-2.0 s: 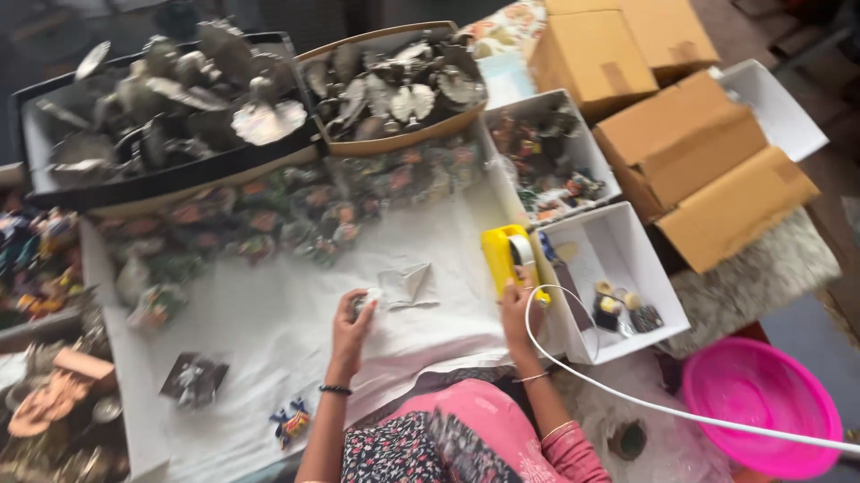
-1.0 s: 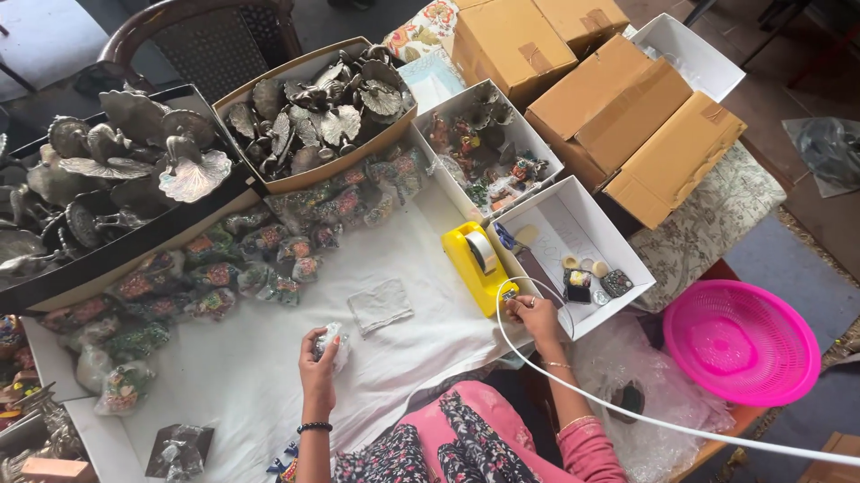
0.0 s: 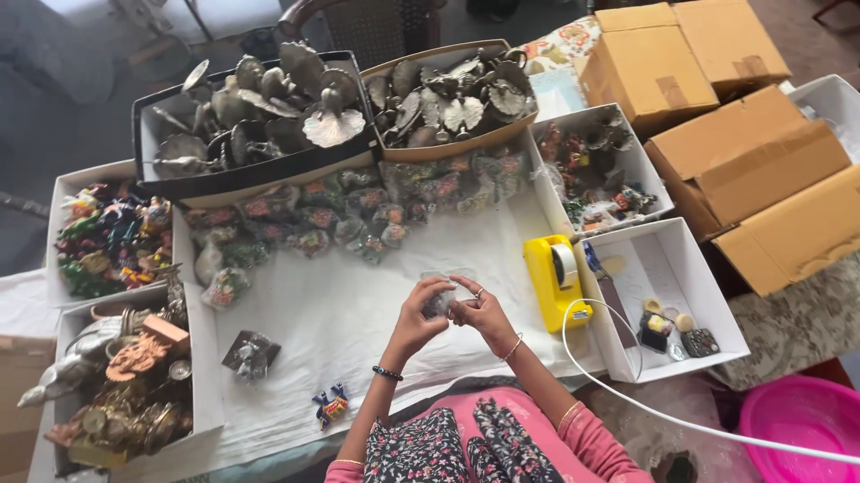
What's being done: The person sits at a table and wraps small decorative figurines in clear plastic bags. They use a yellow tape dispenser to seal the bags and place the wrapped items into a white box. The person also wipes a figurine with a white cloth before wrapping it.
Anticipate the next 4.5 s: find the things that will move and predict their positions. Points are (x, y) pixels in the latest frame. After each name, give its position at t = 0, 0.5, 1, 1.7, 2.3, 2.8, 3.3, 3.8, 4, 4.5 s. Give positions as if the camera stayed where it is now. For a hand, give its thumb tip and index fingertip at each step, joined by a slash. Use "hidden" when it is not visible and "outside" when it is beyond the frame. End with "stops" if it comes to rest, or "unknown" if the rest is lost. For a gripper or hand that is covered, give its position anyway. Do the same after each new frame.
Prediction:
plastic-wrapped figurine: (438, 302) (420, 300) (399, 302) (453, 290) (444, 305) (419, 291) (326, 185) (365, 168) (365, 167) hidden
small white cloth: (454, 280) (454, 286) (435, 282) (467, 278) (453, 274) (460, 273) (430, 305) (433, 309) (430, 303) (428, 304)
left hand: (443, 318)/(452, 288) (402, 288)/(406, 279) (378, 287)/(402, 284) (438, 288)/(436, 282) (413, 301)/(431, 282) (429, 310)/(423, 275) (344, 195)/(322, 172) (364, 182)/(357, 157) (369, 188)/(350, 155) (322, 289)/(314, 275)
right hand: (452, 305)/(452, 278) (435, 308)/(436, 305) (442, 277)/(436, 276) (482, 263)/(460, 269) (468, 262)/(447, 268) (476, 258)/(460, 256) (431, 308)/(439, 306) (430, 307)/(438, 301) stops

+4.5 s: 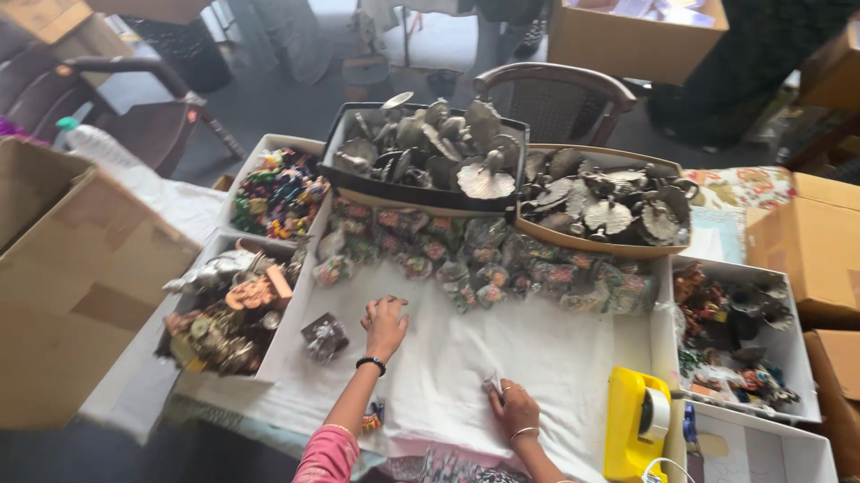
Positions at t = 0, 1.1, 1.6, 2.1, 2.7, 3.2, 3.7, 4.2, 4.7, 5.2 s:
small white cloth: (492, 384) (504, 380) (509, 401) (502, 407) (496, 403) stops
left hand: (406, 320)/(406, 305) (264, 298)/(252, 288) (271, 244)/(270, 240) (306, 217)/(294, 191) (316, 211)/(301, 197) (330, 197)/(325, 165) (328, 176)/(306, 159) (278, 153)/(261, 145) (336, 183)/(328, 172) (326, 185)/(327, 173)
right hand: (491, 390)/(501, 383) (501, 378)/(514, 375) (503, 398)/(513, 399) (496, 409)/(513, 413) stops

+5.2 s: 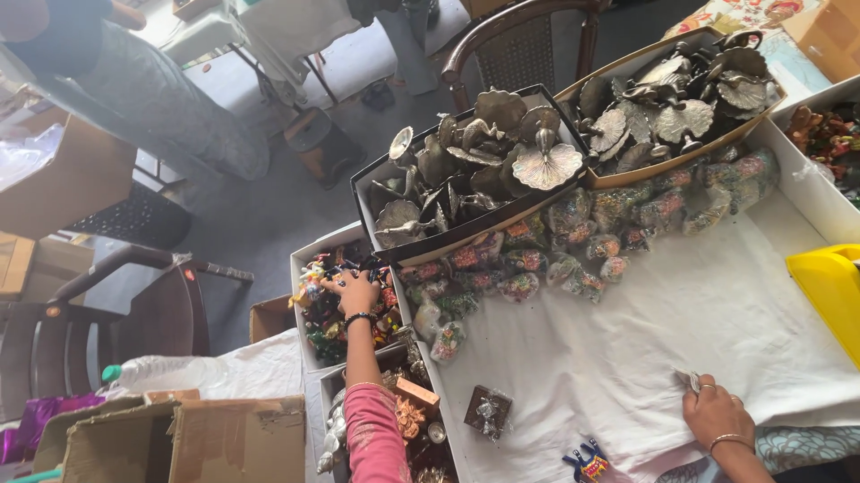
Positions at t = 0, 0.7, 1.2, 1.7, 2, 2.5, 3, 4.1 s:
small white cloth: (687, 382) (677, 381) (672, 376) (673, 382) (677, 375) (657, 387) (639, 339) (613, 363)
dark painted animal figurine with red saddle: hidden hidden hidden hidden (365, 304) (490, 331) (650, 377) (614, 398)
left hand: (376, 284)/(367, 272) (388, 295)/(381, 270) (387, 294)/(386, 278) (375, 293)/(376, 286) (365, 303)/(361, 301) (476, 331)/(477, 309) (623, 361)/(643, 343) (594, 374)/(607, 352)
right hand: (689, 392)/(704, 384) (680, 388)/(697, 382) (676, 382)/(691, 371) (674, 389)/(689, 382) (674, 379)/(686, 384) (652, 373)/(664, 383) (653, 354)/(639, 327) (618, 385)/(598, 354)

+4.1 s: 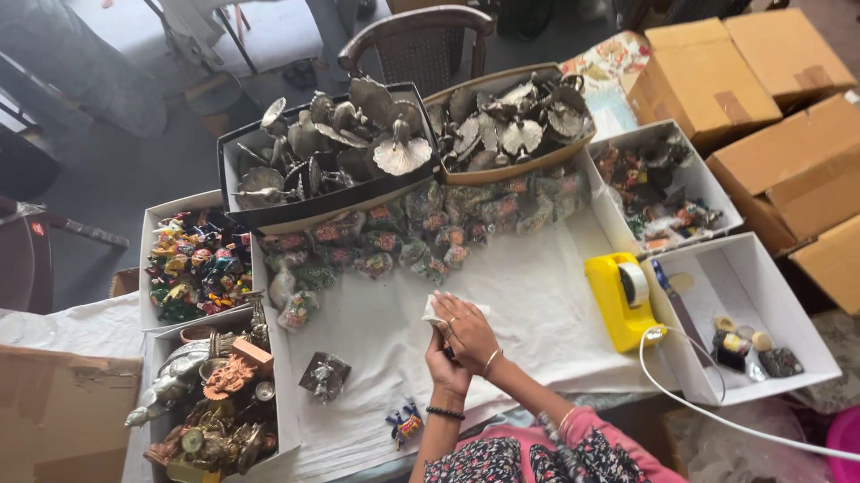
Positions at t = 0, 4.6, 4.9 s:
small white cloth: (442, 310) (446, 337) (444, 342)
dark painted animal figurine with red saddle: (447, 345) (469, 360) (465, 356)
left hand: (434, 324)/(449, 307) (450, 339)/(464, 341) (445, 331)/(465, 327)

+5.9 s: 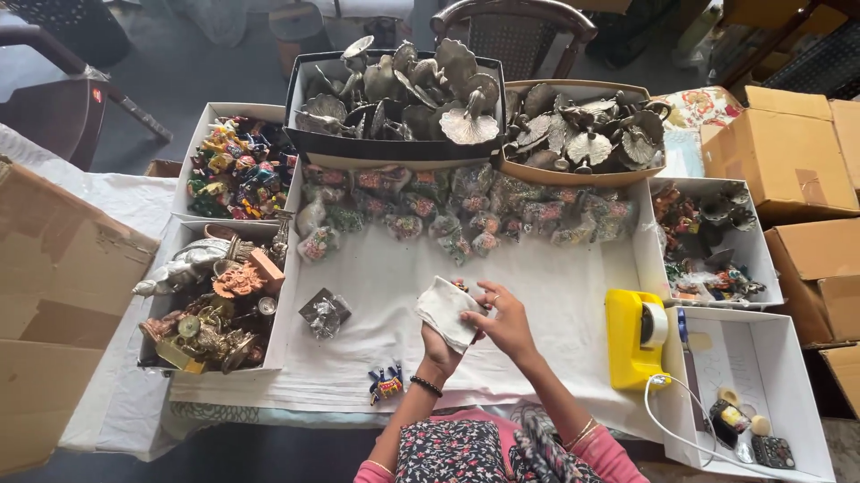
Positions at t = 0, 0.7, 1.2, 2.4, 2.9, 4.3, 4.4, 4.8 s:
small white cloth: (447, 313) (503, 297) (532, 275) (468, 300) (464, 303) (454, 314) (452, 313) (475, 310)
dark painted animal figurine with red saddle: (461, 287) (443, 307) (444, 308) (470, 337) (472, 339) (483, 311) (480, 311) (487, 331)
left hand: (425, 299)/(458, 283) (405, 296)/(435, 281) (408, 297)/(433, 277) (447, 294)/(468, 290) (451, 295)/(473, 301) (467, 314)/(449, 290) (458, 307)/(448, 291) (466, 301)/(486, 309)
right hand: (469, 312)/(478, 296) (529, 296)/(530, 292) (543, 287)/(534, 268) (510, 305)/(501, 296) (509, 307)/(501, 296) (509, 307)/(504, 299) (507, 308)/(501, 299) (500, 315)/(495, 308)

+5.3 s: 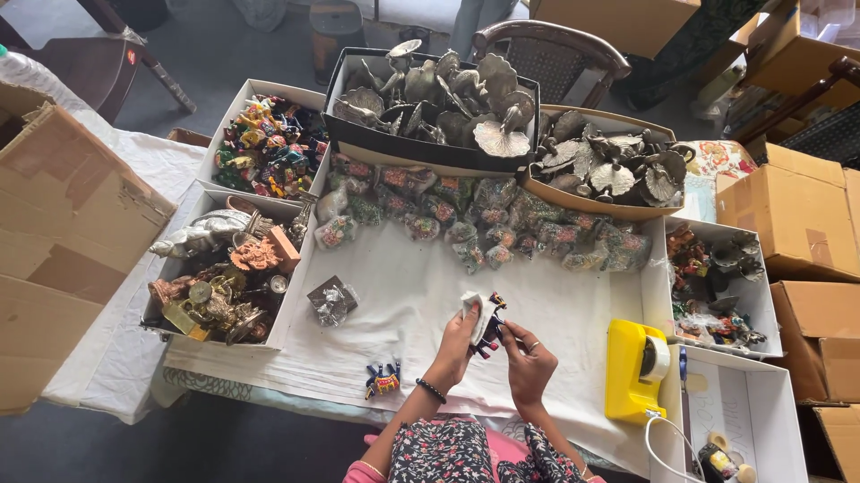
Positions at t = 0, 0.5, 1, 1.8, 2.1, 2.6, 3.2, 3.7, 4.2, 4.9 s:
small white cloth: (476, 314) (478, 317) (469, 299) (461, 306) (466, 316) (455, 314) (455, 328) (430, 333) (456, 328) (470, 346)
dark painted animal figurine with red saddle: (490, 327) (494, 338) (493, 307) (488, 310) (487, 317) (475, 323) (480, 321) (494, 370) (481, 340) (489, 346)
left hand: (473, 305)/(487, 314) (473, 307)/(481, 327) (475, 307)/(487, 303) (449, 301)/(476, 295) (478, 317)/(486, 317) (470, 316)/(465, 316) (457, 336)/(465, 320) (398, 308)/(444, 312) (464, 308)/(486, 313) (470, 311)/(488, 336)
right hand: (504, 330)/(509, 320) (501, 318)/(496, 318) (510, 326)/(512, 321) (506, 327)/(507, 311) (498, 338)/(499, 319) (500, 334)/(491, 328) (509, 332)/(499, 328) (510, 341)/(506, 349) (483, 312)/(485, 317) (482, 315)/(485, 325)

